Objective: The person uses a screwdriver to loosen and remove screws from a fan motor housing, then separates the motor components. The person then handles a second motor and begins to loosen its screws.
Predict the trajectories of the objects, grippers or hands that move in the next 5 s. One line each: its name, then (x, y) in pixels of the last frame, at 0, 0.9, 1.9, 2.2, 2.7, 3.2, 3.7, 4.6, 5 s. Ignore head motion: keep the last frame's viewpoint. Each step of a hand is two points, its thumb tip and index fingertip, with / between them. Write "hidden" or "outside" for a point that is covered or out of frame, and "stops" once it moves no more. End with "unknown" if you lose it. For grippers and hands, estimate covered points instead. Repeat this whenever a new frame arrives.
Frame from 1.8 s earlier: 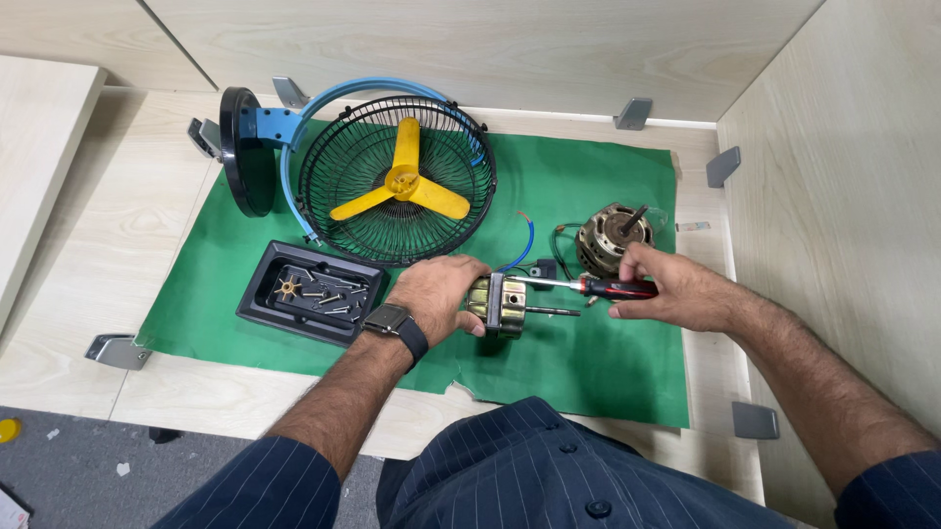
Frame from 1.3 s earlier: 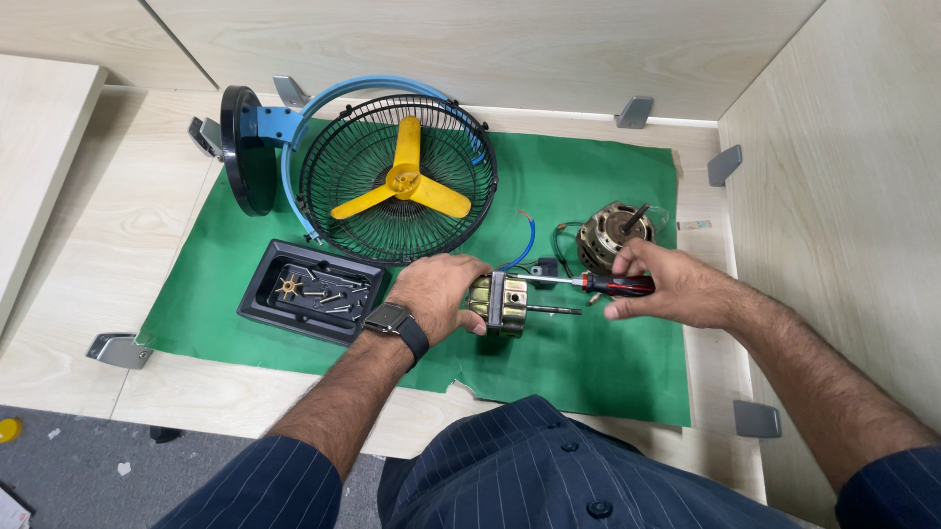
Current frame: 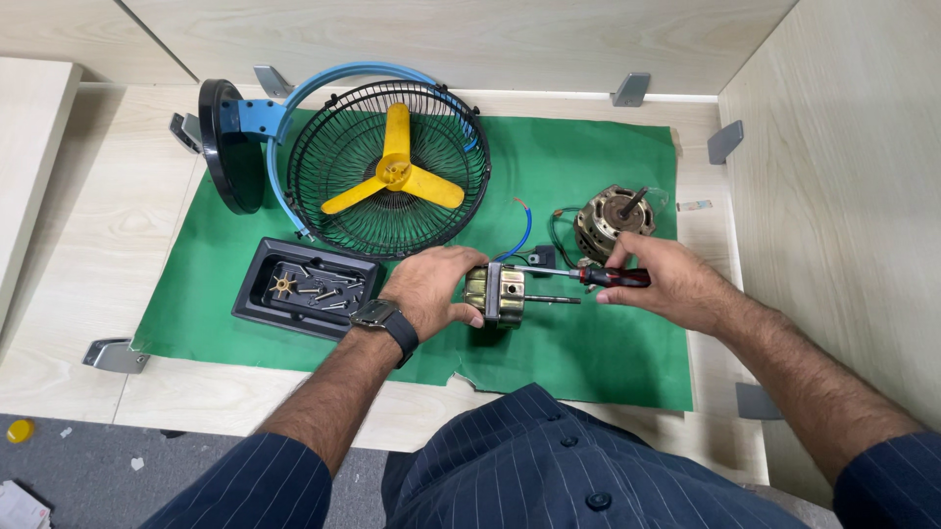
right hand: (599, 298)/(614, 274) (604, 272)/(602, 264) (608, 271)/(620, 278) (611, 291)/(625, 269) (605, 298)/(615, 266) (602, 277)/(604, 242) (608, 261)/(617, 270) (605, 289)/(620, 263) (614, 253)/(620, 254)

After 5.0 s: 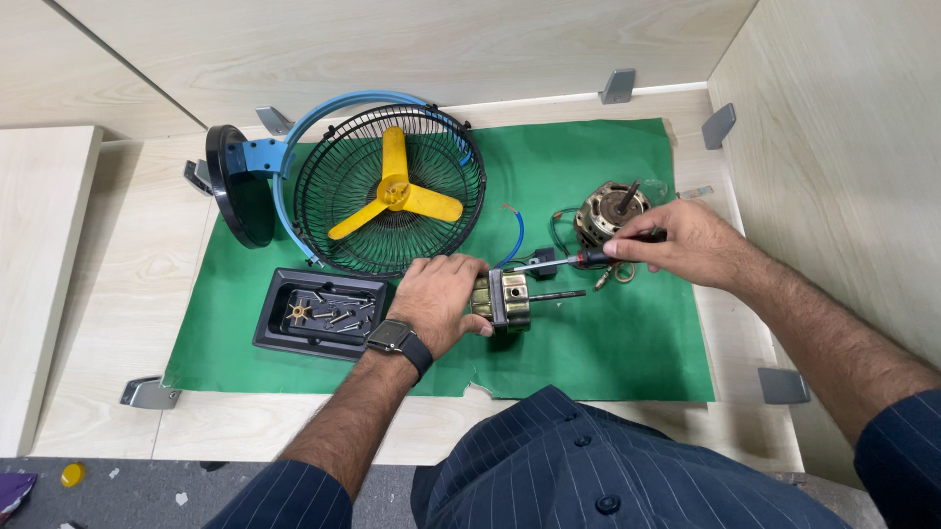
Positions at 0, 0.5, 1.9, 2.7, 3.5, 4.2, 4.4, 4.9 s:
left hand: (489, 335)/(481, 267) (489, 335)/(482, 270) (481, 329)/(470, 285) (482, 329)/(473, 278) (481, 330)/(472, 275) stops
right hand: (613, 251)/(621, 251) (608, 268)/(617, 260) (608, 276)/(614, 257) (619, 281)/(630, 252) (624, 268)/(624, 252) (625, 249)/(629, 236) (626, 217)/(633, 242) (643, 221)/(647, 224)

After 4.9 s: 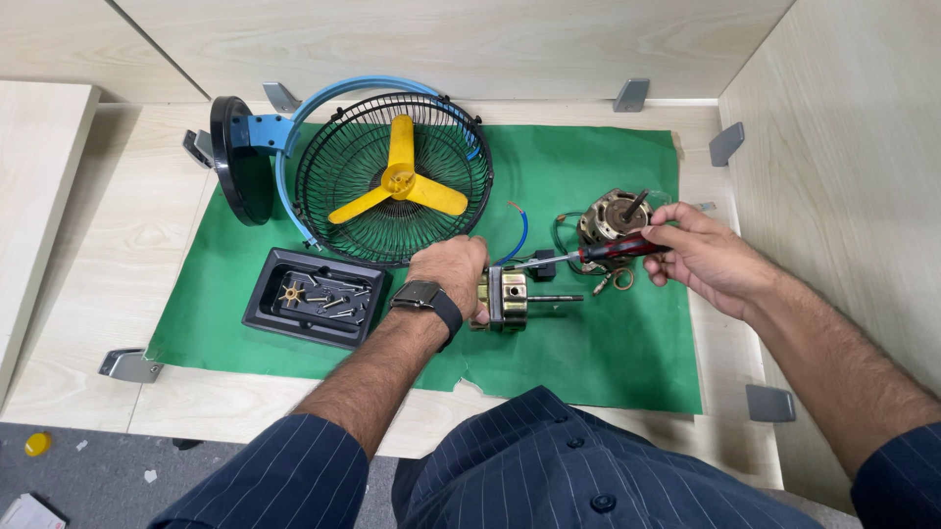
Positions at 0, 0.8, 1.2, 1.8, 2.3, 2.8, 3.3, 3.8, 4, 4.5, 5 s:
left hand: (479, 323)/(477, 261) (479, 321)/(473, 258) (477, 324)/(470, 257) (478, 317)/(476, 252) (478, 317)/(480, 251) (476, 312)/(482, 252) (475, 318)/(490, 260) (477, 317)/(485, 248) stops
right hand: (647, 225)/(650, 228) (638, 231)/(641, 226) (633, 229)/(636, 237) (628, 203)/(630, 221) (630, 210)/(631, 228) (629, 236)/(635, 215) (619, 225)/(628, 238) (620, 225)/(624, 238) (620, 225)/(624, 237) (614, 259)/(623, 242) (614, 255)/(620, 244)

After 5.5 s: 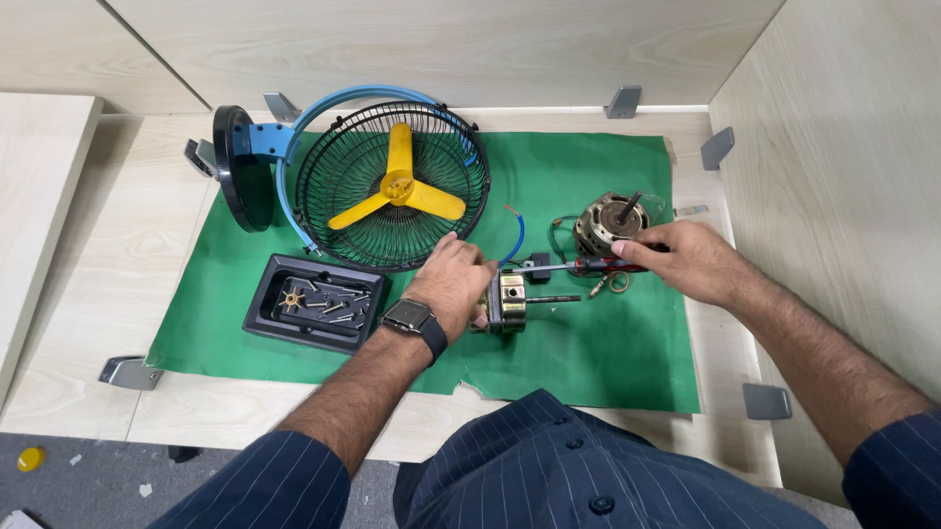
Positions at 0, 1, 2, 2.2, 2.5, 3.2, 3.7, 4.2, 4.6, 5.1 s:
red and black screwdriver: (588, 266) (585, 276) (585, 281) (587, 284) (586, 286) (598, 287) (590, 285) (588, 282) (589, 289) (590, 290)
right hand: (621, 245)/(631, 256) (597, 294)/(621, 277) (596, 283)/(607, 291) (596, 269)/(604, 292) (586, 304)/(601, 294) (606, 308)/(611, 288) (601, 299)/(599, 281) (599, 298)/(598, 279) (598, 304)/(595, 285) (599, 305)/(596, 287)

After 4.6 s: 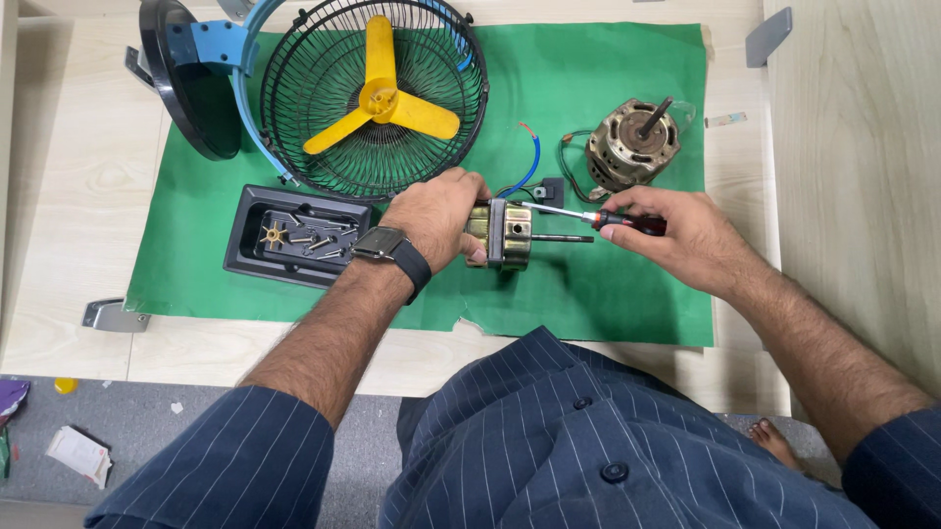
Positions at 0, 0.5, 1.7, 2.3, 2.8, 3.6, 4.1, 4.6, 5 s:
red and black screwdriver: (597, 217) (602, 221) (596, 216) (593, 213) (599, 215) (598, 208) (599, 213) (602, 215) (619, 241)
right hand: (606, 236)/(604, 212) (608, 238)/(606, 215) (599, 224)/(601, 206) (606, 226)/(616, 213) (605, 232)/(629, 211) (612, 228)/(621, 211) (615, 198)/(620, 211) (615, 201)/(614, 219) (613, 202)/(625, 257)

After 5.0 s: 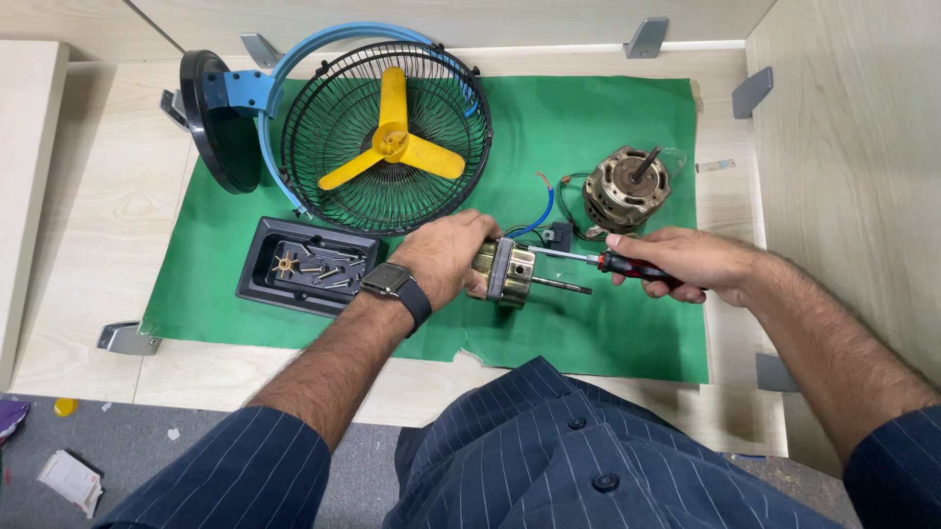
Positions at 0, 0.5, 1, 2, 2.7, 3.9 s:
red and black screwdriver: (606, 262) (630, 286) (612, 309) (599, 329) stops
left hand: (478, 294)/(492, 237) (483, 297)/(492, 233) (491, 296)/(490, 235) (494, 301)/(490, 241) (489, 299)/(483, 239) (490, 248)/(491, 239)
right hand: (608, 236)/(621, 289) (631, 284)/(645, 298) (621, 318)/(629, 284) (619, 323)/(631, 284) (505, 308)/(523, 221) (515, 316)/(530, 253)

